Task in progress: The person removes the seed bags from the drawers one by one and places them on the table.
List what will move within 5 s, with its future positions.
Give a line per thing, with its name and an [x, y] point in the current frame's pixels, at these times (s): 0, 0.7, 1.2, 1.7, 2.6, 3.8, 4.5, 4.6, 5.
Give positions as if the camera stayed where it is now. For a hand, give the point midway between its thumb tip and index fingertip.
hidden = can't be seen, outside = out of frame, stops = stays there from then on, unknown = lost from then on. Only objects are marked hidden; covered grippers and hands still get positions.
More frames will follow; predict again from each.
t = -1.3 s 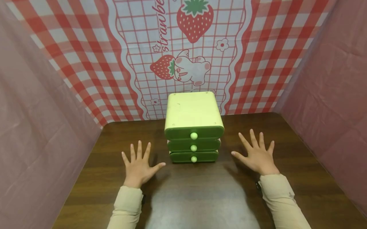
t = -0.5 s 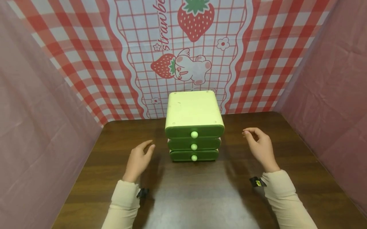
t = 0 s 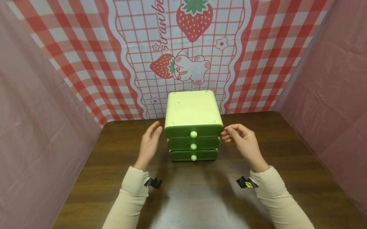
green drawer with round knob: [194, 132] [194, 132] [194, 131] [195, 132] [196, 139] [199, 162] [198, 172] stops
left hand: [163, 124] [170, 118] stops
right hand: [229, 129] [200, 137] [195, 135] [195, 134] [197, 143] [200, 168] [198, 178] stops

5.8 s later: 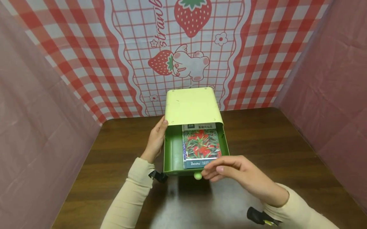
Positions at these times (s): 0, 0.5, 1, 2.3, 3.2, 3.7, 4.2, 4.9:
red flower seed packet: [202, 145] [202, 145] [200, 145] [200, 146] [197, 146] [193, 147] [188, 147] [185, 147]
right hand: [213, 168] [207, 139] [199, 142] [194, 147] [200, 143] [202, 140] [199, 139] [202, 134]

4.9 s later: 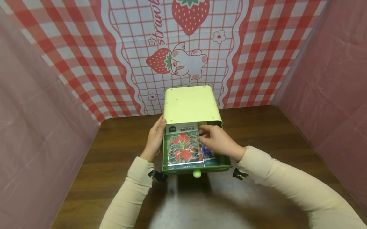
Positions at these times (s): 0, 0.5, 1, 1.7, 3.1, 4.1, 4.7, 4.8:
red flower seed packet: [183, 146] [184, 146] [185, 145] [193, 141] hidden [234, 119] [232, 128] [232, 129]
right hand: [201, 132] [201, 138] [201, 141] [208, 134] [247, 108] [250, 118] [246, 126] [245, 127]

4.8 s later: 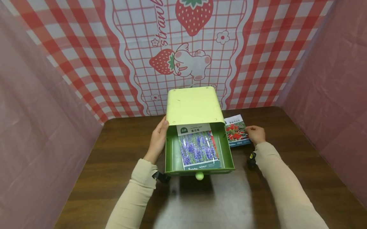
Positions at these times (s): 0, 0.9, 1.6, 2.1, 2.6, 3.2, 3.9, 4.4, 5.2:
right hand: [249, 129] [248, 134] [249, 133] [250, 118] [241, 105] [210, 132] [198, 147] stops

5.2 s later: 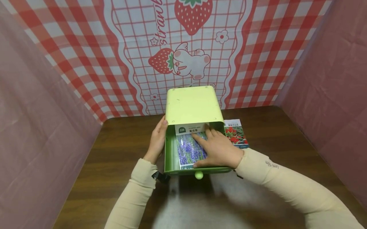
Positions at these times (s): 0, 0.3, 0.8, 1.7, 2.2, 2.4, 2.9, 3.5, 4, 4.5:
lavender seed packet: [194, 148] [192, 148] [191, 148] [186, 148] [185, 147] [186, 147] [185, 147] [190, 144] [199, 141] [207, 148]
right hand: [196, 149] [196, 146] [198, 142] [200, 133] [205, 132] [204, 134] [203, 145] [206, 136] [215, 132] [221, 136]

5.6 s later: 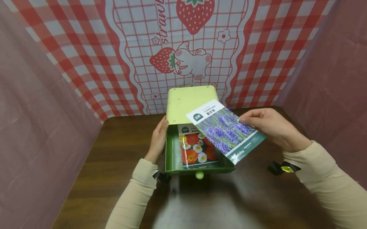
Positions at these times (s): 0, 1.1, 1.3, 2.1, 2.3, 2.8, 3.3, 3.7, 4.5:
lavender seed packet: [225, 131] [253, 116] [254, 121] [253, 132] [253, 133] [252, 134] stops
right hand: [241, 120] [268, 116] [269, 121] [269, 133] [269, 133] [267, 135] [268, 136] [268, 125] [236, 109]

